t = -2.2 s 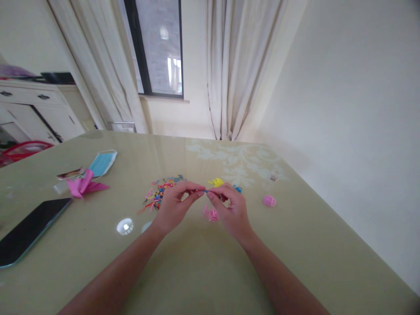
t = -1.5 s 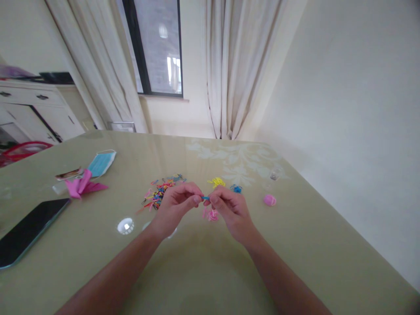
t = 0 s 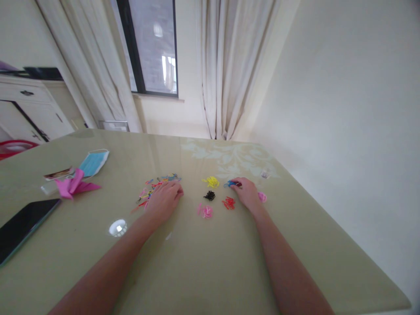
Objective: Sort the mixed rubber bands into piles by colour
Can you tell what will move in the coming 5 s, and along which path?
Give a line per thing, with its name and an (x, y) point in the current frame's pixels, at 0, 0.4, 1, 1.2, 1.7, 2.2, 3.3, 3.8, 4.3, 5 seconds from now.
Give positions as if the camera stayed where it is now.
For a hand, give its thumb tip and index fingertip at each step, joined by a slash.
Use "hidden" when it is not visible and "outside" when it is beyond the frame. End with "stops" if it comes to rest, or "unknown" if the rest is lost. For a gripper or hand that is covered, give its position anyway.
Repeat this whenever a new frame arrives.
yellow rubber band: hidden (194, 186) (203, 192) (203, 192) (219, 180) (214, 182) hidden hidden hidden hidden
left hand: (179, 192)/(181, 197) (193, 187)/(193, 187) (203, 195)/(201, 194) (200, 193)/(198, 189) (176, 186)/(177, 185) (176, 186)/(178, 186) (171, 184)/(174, 189) (176, 188)/(176, 192) (170, 182)/(172, 185) (181, 176)/(179, 174)
right hand: (232, 186)/(229, 183) (227, 179)/(226, 175) (203, 192)/(203, 194) (207, 191)/(207, 192) (222, 179)/(220, 179) (217, 183)/(214, 186) (235, 177)/(230, 175) (225, 202)/(223, 201) (226, 201)/(223, 203) (210, 192)/(210, 196)

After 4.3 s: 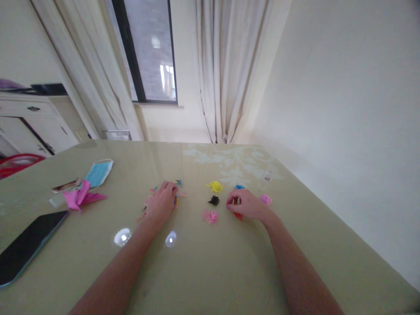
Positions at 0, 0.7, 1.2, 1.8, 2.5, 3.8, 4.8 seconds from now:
black rubber band: hidden hidden (201, 200) (205, 202) (216, 193) hidden hidden
pink rubber band: hidden (192, 223) (192, 223) (192, 223) (192, 223) (202, 199) (209, 211)
left hand: (173, 188)/(176, 191) (185, 182)/(182, 180) (204, 195)/(202, 193) (203, 200)/(199, 196) (195, 216)/(195, 215) (198, 194)/(199, 194) (178, 187)/(181, 188)
right hand: (230, 205)/(228, 207) (214, 196)/(214, 201) (201, 206)/(201, 203) (209, 201)/(210, 204) (219, 190)/(219, 193) (210, 198)/(207, 204) (208, 209)/(212, 214)

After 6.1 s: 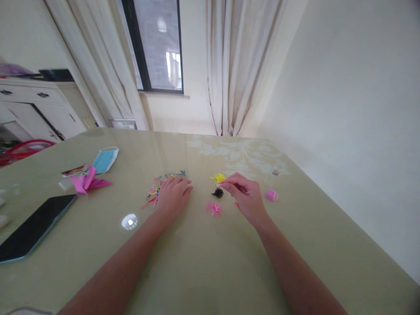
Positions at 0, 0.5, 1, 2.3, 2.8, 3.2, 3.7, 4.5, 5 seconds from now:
pink rubber band: (220, 186) (222, 186) (211, 202) hidden hidden hidden hidden hidden hidden
pink rubber band: hidden hidden (195, 179) (219, 187) (210, 203) hidden hidden hidden hidden
blue rubber band: hidden hidden hidden hidden hidden hidden hidden (183, 175) (204, 199)
blue rubber band: hidden hidden hidden hidden hidden hidden hidden (183, 174) (207, 187)
left hand: (189, 186)/(191, 185) (184, 186)/(189, 187) (193, 178)/(197, 180) (182, 171)/(183, 168) (177, 182)/(177, 184) (176, 175)/(178, 177) (177, 174)/(177, 175) (186, 172)/(182, 173) (210, 187)/(206, 187)
right hand: (222, 183)/(218, 185) (227, 180)/(222, 189) (213, 197)/(212, 200) (221, 188)/(218, 187) (212, 202)/(210, 203) (212, 204)/(211, 203) (211, 201)/(211, 201) (209, 196)/(209, 200) (205, 192)/(203, 200)

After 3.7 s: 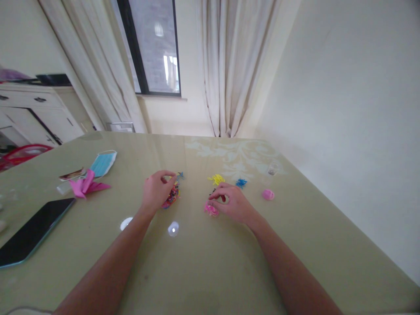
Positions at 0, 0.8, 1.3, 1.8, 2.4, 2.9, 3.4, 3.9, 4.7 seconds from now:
blue rubber band: hidden (181, 176) (202, 199) (197, 213) (227, 180) (240, 174) hidden hidden hidden
blue rubber band: hidden (181, 175) (205, 188) (195, 179) (193, 178) (197, 184) (207, 188) (208, 189) (224, 182)
left hand: (175, 176)/(175, 176) (184, 173)/(180, 175) (207, 187)/(204, 188) (194, 177)/(191, 179) (195, 178)/(191, 175) (198, 181)/(197, 180) (205, 187)/(203, 184) (207, 190)/(207, 189) (185, 183)/(193, 179)
right hand: (209, 202)/(209, 201) (207, 196)/(207, 200) (202, 193)/(201, 201) (198, 212)/(198, 213) (230, 181)/(228, 180) (239, 175)/(241, 173) (243, 176)/(241, 175) (210, 189)/(208, 193) (225, 175)/(224, 187)

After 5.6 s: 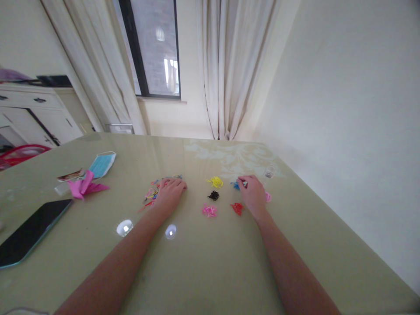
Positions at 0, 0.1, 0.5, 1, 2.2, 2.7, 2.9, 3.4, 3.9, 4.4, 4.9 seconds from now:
blue rubber band: hidden hidden (205, 190) (206, 192) (233, 174) (239, 184) hidden hidden hidden hidden hidden
black rubber band: hidden hidden hidden hidden hidden hidden hidden (201, 186) (208, 191) (207, 191) (211, 189)
left hand: (182, 189)/(186, 192) (184, 190)/(188, 194) (202, 190)/(203, 189) (203, 192)/(204, 192) (182, 186)/(185, 181) (178, 184)/(182, 180) (183, 186)/(184, 187) (197, 186)/(202, 187) (205, 193)/(208, 191) (203, 192)/(204, 189) (182, 187)/(183, 180)
right hand: (239, 179)/(236, 179) (238, 179)/(234, 179) (205, 192)/(202, 193) (208, 189)/(206, 197) (238, 175)/(234, 177) (242, 182)/(241, 184) (242, 181)/(241, 183) (216, 185)/(214, 188) (210, 191)/(208, 196) (211, 191)/(208, 193) (215, 190)/(212, 192)

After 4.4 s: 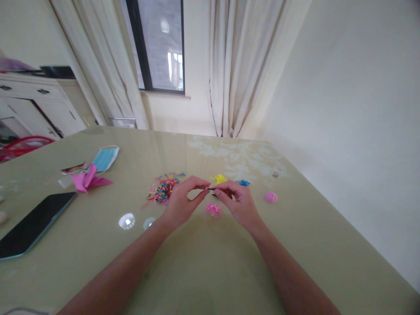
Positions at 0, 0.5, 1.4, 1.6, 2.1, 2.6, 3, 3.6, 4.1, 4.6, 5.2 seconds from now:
yellow rubber band: hidden hidden (191, 175) (208, 186) (226, 205) (228, 202) (224, 182) hidden hidden hidden hidden
yellow rubber band: hidden hidden hidden hidden hidden hidden hidden (203, 184) (213, 193) (217, 200) (224, 181)
left hand: (208, 190)/(209, 186) (186, 184)/(186, 177) (189, 176)/(189, 178) (204, 187)/(204, 188) (198, 184)/(197, 180) (182, 185)/(182, 187) (180, 182)/(181, 185) (199, 184)/(200, 188) (200, 182)/(204, 177) (180, 184)/(182, 186) (182, 180)/(185, 181)
right hand: (216, 190)/(213, 191) (219, 188)/(216, 190) (220, 188)/(216, 188) (213, 190)/(211, 181) (226, 203)/(225, 203) (229, 205)/(226, 210) (227, 181)/(224, 186) (226, 180)/(220, 179) (215, 191)/(214, 191) (222, 203)/(222, 200) (227, 179)/(227, 180)

